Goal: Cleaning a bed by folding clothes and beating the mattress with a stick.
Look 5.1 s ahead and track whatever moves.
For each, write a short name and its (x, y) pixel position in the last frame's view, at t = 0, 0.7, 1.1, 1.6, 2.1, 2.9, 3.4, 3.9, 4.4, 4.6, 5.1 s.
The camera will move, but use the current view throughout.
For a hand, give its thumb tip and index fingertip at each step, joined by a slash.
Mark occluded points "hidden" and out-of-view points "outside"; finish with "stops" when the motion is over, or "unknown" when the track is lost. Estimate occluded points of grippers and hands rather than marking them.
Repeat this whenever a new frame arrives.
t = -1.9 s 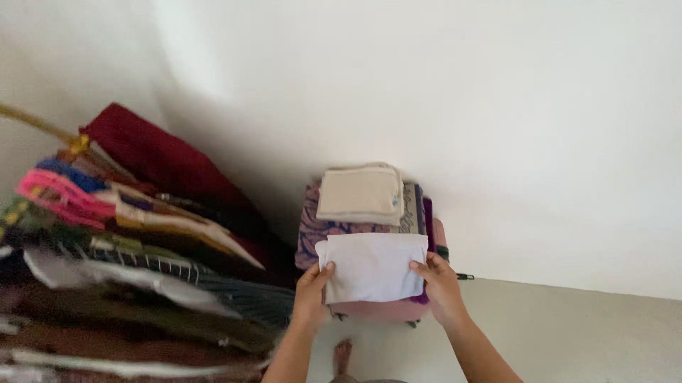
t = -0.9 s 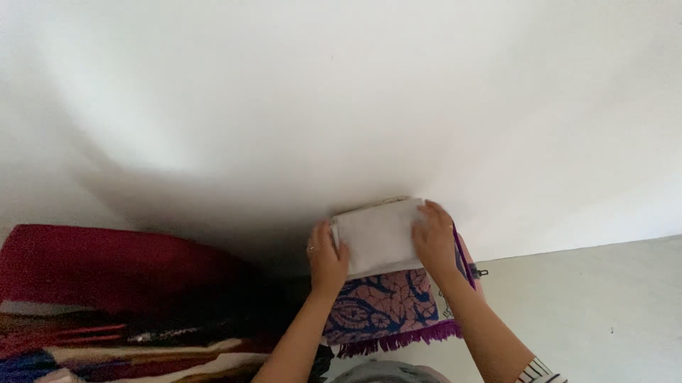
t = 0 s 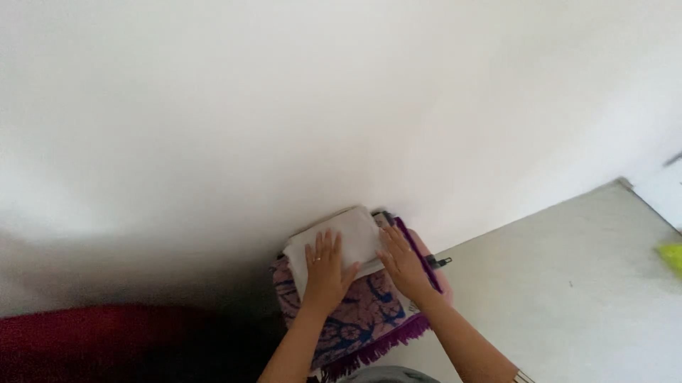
left hand: (358, 264)/(338, 233) (463, 296)/(451, 251) outside/(615, 348) outside outside outside outside outside outside outside outside
right hand: (379, 252)/(382, 229) (505, 310)/(508, 282) outside outside outside outside outside outside outside outside outside

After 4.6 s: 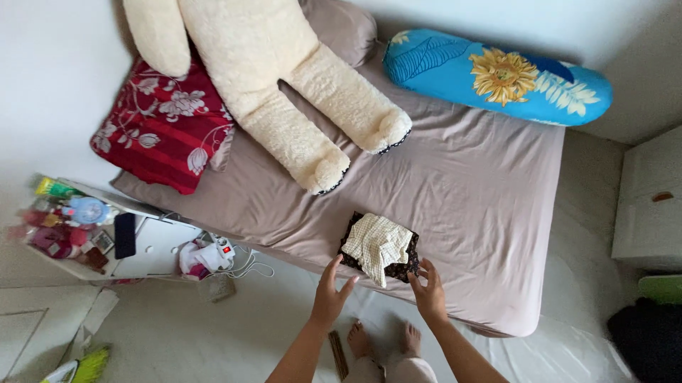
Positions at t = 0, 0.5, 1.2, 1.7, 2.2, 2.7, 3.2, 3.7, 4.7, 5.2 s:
folded cream checked shirt: (377, 245) (377, 245) (371, 234) (367, 203) (340, 213) (315, 265) (312, 307) outside outside outside
left hand: (355, 278)/(339, 255) (354, 237)/(341, 227) (351, 239)/(348, 240) (334, 211)/(345, 217) (280, 229)/(316, 200) (240, 283)/(266, 258) (272, 353)/(282, 325) outside outside outside
right hand: (410, 274)/(424, 259) (397, 241)/(410, 233) (386, 222)/(388, 229) (394, 193)/(385, 191) (383, 191)/(364, 193) (349, 231)/(330, 232) (319, 247)/(305, 269) (254, 381)/(265, 380) outside outside

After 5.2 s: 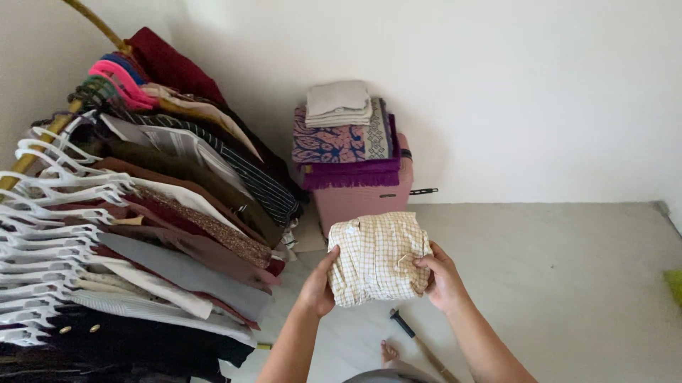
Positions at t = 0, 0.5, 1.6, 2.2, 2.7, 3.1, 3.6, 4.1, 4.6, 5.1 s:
folded cream checked shirt: (378, 259) (357, 198) (317, 127) (315, 95) stops
left hand: (335, 250)/(352, 253) (322, 200)/(331, 197) (299, 131)/(306, 135) (301, 101)/(307, 107) (304, 109)/(298, 106) (312, 110)/(312, 101) (311, 108)/(308, 98) (316, 124)/(313, 108) (331, 145)/(333, 128) (346, 166)/(357, 148)
right hand: (419, 262)/(414, 244) (396, 203)/(393, 190) (350, 134)/(355, 132) (343, 101)/(351, 99) (338, 101)/(347, 87) (325, 114)/(332, 106) (331, 111)/(336, 103) (332, 122)/(339, 112) (342, 145)/(353, 134) (354, 164)/(372, 154)

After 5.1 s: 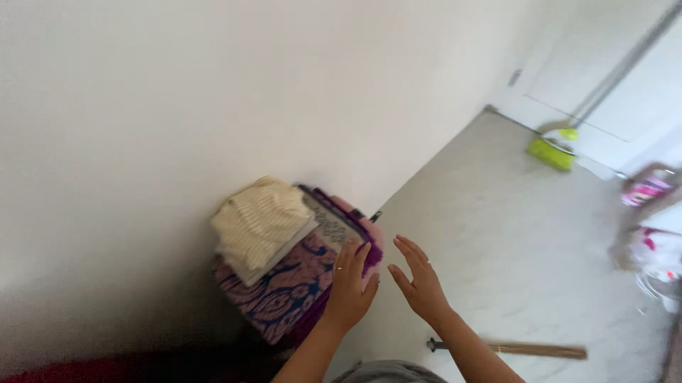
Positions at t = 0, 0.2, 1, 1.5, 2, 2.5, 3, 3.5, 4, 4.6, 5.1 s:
left hand: (376, 275)/(366, 245) (414, 274)/(408, 242) outside outside outside outside outside outside outside outside outside
right hand: (391, 268)/(396, 240) (432, 275)/(440, 245) outside outside outside outside outside outside outside outside outside

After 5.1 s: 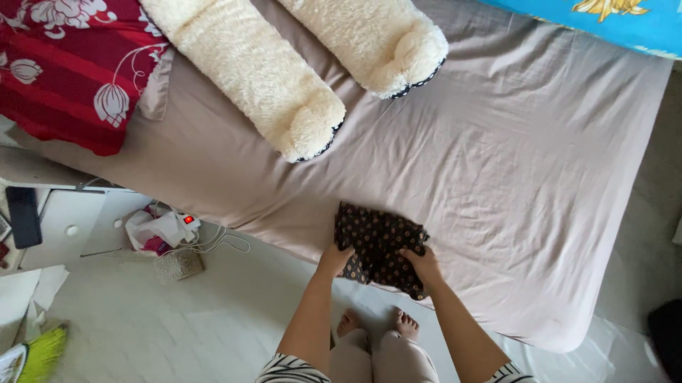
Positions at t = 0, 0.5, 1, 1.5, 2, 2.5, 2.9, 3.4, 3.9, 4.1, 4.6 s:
folded dark floral garment: (380, 247) (349, 305) outside outside outside outside outside outside outside outside outside
left hand: (353, 248)/(345, 246) (314, 322)/(312, 321) outside outside outside outside outside outside outside outside outside
right hand: (401, 250)/(407, 248) (381, 307)/(391, 278) outside/(314, 327) outside outside outside outside outside outside outside outside

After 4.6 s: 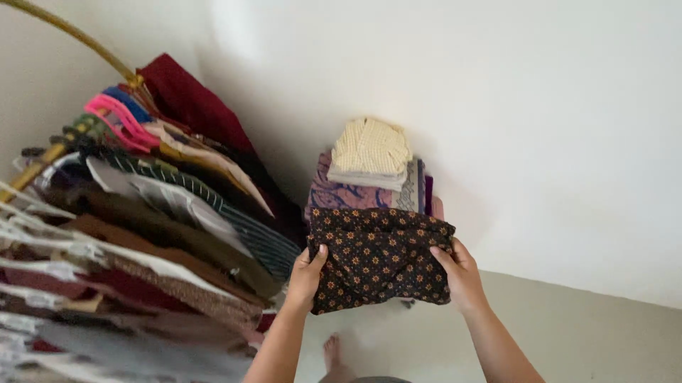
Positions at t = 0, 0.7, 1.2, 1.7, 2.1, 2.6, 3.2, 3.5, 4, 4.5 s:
folded dark floral garment: (379, 259) (336, 155) (351, 122) (345, 112) (343, 119) (342, 132) (335, 103) stops
left hand: (325, 244)/(331, 241) (314, 172)/(317, 177) (326, 125)/(326, 137) (326, 142)/(309, 132) (355, 158)/(349, 141) (354, 161)/(350, 150) (354, 158)/(355, 144) (366, 181)/(374, 168) (392, 219)/(406, 210) (412, 310)/(439, 295)
right hand: (434, 248)/(433, 238) (396, 180)/(398, 175) (395, 130)/(402, 137) (398, 141)/(409, 132) (384, 156)/(389, 149) (388, 165)/(388, 163) (368, 150)/(368, 140) (362, 172)/(359, 158) (431, 243)/(433, 238) outside

